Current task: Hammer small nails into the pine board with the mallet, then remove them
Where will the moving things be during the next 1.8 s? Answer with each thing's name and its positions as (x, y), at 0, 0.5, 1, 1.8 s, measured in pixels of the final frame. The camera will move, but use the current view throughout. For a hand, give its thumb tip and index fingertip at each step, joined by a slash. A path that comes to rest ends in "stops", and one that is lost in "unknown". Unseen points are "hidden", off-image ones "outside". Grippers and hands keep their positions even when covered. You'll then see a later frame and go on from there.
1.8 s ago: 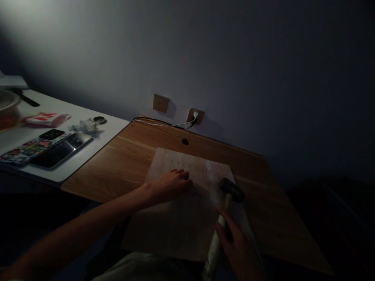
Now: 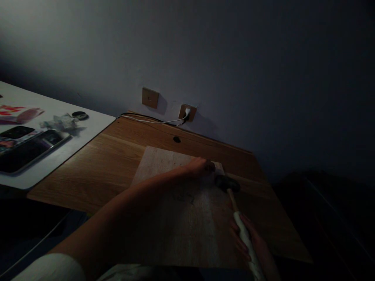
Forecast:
black-headed mallet with white handle: (237, 215) (228, 200) (226, 199) hidden
left hand: (208, 172)/(213, 172) (209, 172)/(214, 165) (209, 171)/(215, 165) (193, 197)/(200, 196)
right hand: (234, 210)/(230, 223) (221, 197)/(224, 192) (219, 199)/(222, 190) unknown

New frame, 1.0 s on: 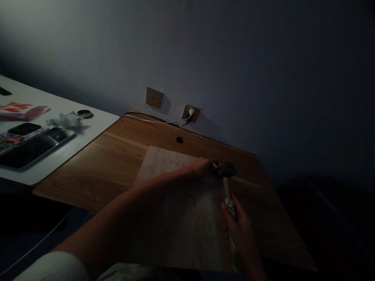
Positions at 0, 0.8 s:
left hand: (211, 173)/(217, 167) (196, 198)/(202, 198)

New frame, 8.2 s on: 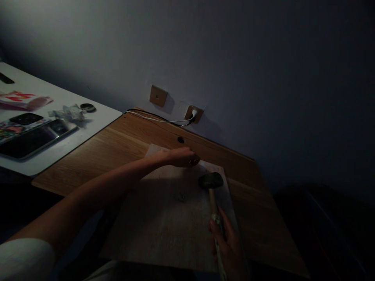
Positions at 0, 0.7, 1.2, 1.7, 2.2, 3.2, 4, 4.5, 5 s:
black-headed mallet with white handle: (215, 215) (215, 215) (208, 197) (207, 197) (215, 216) (216, 219) (216, 220) (215, 220) (206, 197)
left hand: (190, 164)/(192, 168) (189, 166)/(191, 168) (188, 168)/(195, 163) (187, 166)/(196, 161) (188, 168)/(193, 164) (185, 195)/(189, 199) (182, 162)/(187, 163) (179, 164)/(184, 165) (180, 165)/(189, 160)
right hand: (211, 218)/(216, 206) (211, 216)/(213, 206) (202, 197)/(207, 186) (200, 198)/(204, 186) (209, 220)/(215, 207) (212, 221)/(214, 210) (211, 221)/(215, 209) (211, 222)/(215, 209) (200, 200)/(205, 187)

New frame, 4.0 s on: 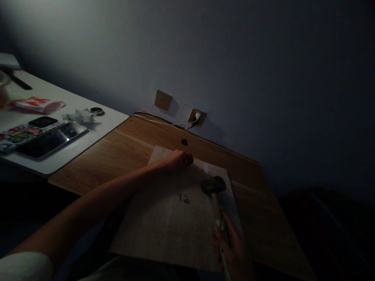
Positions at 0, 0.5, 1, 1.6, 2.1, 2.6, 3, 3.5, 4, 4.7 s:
black-headed mallet with white handle: (219, 221) (218, 220) (209, 198) (204, 194) (209, 212) (210, 212) (210, 213) (210, 213) (207, 203) (196, 193)
left hand: (185, 164)/(191, 165) (183, 165)/(188, 167) (184, 166)/(192, 162) (185, 166)/(192, 159) (176, 193)/(182, 195) (176, 164)/(181, 166) (178, 162)/(182, 164) (178, 163)/(182, 165) (178, 164)/(184, 164) (179, 165)/(186, 159)
right hand: (215, 221)/(219, 210) (214, 222)/(219, 211) (203, 200)/(208, 188) (198, 196)/(202, 185) (204, 215)/(208, 201) (204, 214)/(210, 203) (204, 214)/(208, 203) (204, 214)/(208, 203) (201, 205)/(205, 193) (191, 194)/(194, 182)

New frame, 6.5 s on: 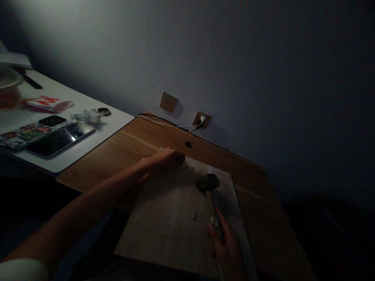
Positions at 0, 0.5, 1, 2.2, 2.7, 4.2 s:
black-headed mallet with white handle: (213, 217) (206, 201) (196, 192) (220, 223) (219, 222) (190, 189)
small metal nail: (195, 215) (195, 215) hidden (208, 217) (175, 155) (173, 158)
left hand: (177, 162)/(181, 164) (178, 164)/(184, 163) (178, 165)/(184, 159) (203, 218)/(200, 222) (175, 158)/(175, 157) (174, 164)/(179, 155)
right hand: (209, 220)/(211, 208) (200, 204)/(204, 190) (191, 193)/(193, 181) (218, 224)/(217, 209) (216, 222)/(219, 210) (185, 190)/(187, 177)

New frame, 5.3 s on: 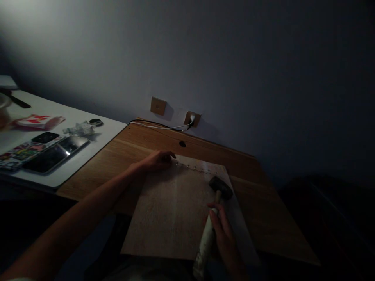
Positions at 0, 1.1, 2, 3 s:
black-headed mallet with white handle: (213, 216) (203, 211) stops
pale pine board: (186, 205) (184, 203) (253, 204) (186, 199)
left hand: (170, 165)/(174, 159) (138, 201)/(144, 195) (224, 226)/(229, 207) (146, 201)/(156, 196)
right hand: (211, 208)/(207, 206) (220, 220)/(219, 212) unknown

